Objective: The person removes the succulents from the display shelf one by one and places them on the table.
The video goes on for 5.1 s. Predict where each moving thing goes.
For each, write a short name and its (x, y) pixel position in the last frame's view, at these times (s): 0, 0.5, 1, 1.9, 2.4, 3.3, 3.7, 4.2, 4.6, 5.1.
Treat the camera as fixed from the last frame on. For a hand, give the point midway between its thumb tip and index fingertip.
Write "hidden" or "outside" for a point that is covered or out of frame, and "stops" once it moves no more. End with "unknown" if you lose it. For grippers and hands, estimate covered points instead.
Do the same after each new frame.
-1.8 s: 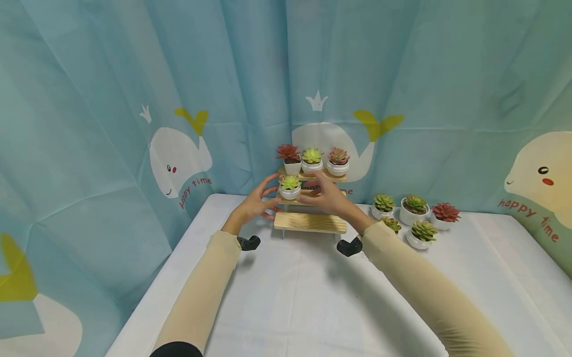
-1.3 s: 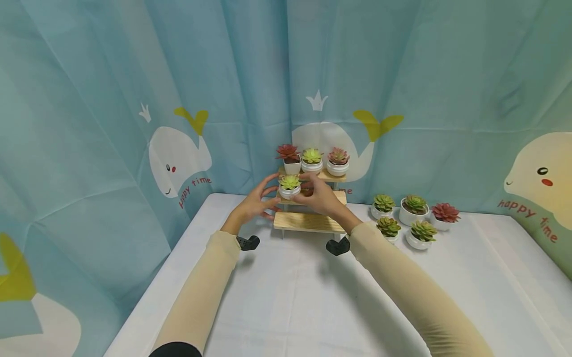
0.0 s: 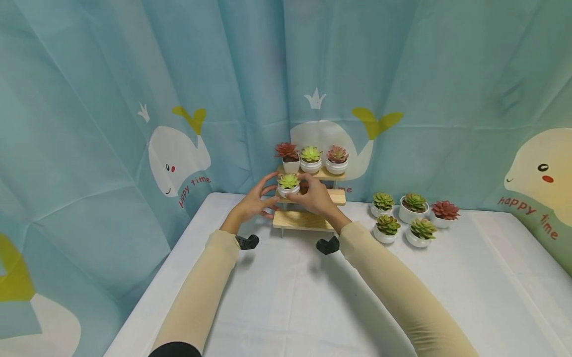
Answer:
light green succulent in round white pot: (288, 185) (289, 185) (289, 185) (296, 181) (313, 184) (368, 192) (394, 195) (428, 202) (449, 211) (459, 220)
right hand: (291, 186) (291, 187) (292, 185) (299, 182) (315, 184) (371, 193) (397, 197) (433, 205) (451, 215) (460, 223)

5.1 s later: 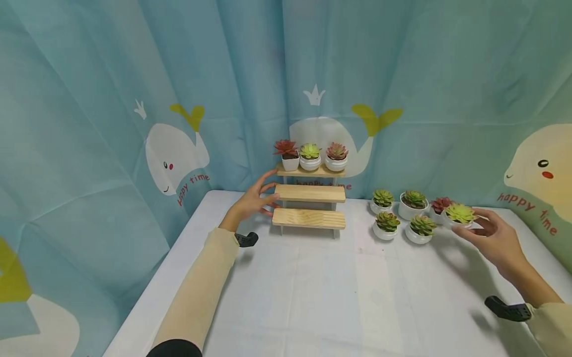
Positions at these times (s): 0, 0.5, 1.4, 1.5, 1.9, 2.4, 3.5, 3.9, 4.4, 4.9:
light green succulent in round white pot: (459, 217) (455, 227) (450, 231) stops
right hand: (460, 220) (461, 228) (456, 232) (457, 233) (457, 233) (457, 233) (463, 223) (466, 215) (466, 211) (466, 206)

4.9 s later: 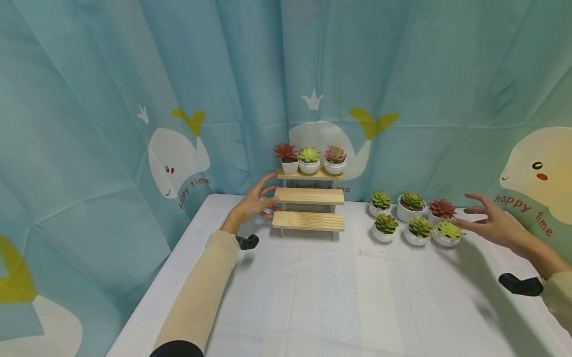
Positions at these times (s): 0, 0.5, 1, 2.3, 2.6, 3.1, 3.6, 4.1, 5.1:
right hand: (463, 207) (446, 187) (423, 177) (358, 160) (349, 158) (338, 160) stops

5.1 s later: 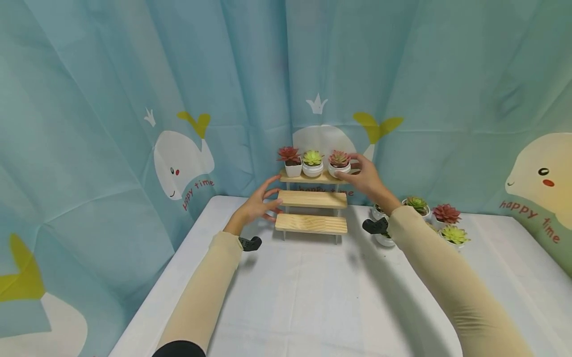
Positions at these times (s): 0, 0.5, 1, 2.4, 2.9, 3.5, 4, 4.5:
pink succulent in round white pot: (339, 165) (347, 164) (354, 172) (384, 227) (391, 247) (391, 259) stops
right hand: (340, 164) (347, 164) (354, 173) (387, 227) (394, 248) (393, 261) stops

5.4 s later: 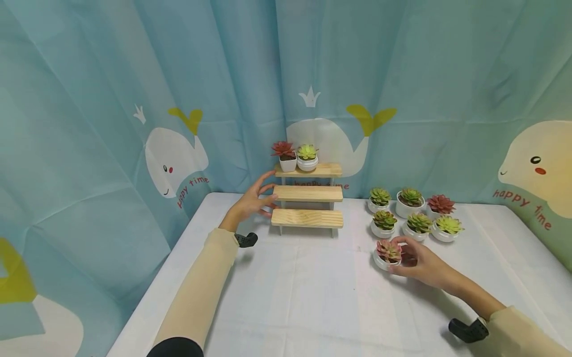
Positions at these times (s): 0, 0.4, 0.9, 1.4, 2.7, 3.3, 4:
right hand: (390, 257) (391, 252) (402, 226) (405, 198) (354, 166) (329, 158) (313, 156)

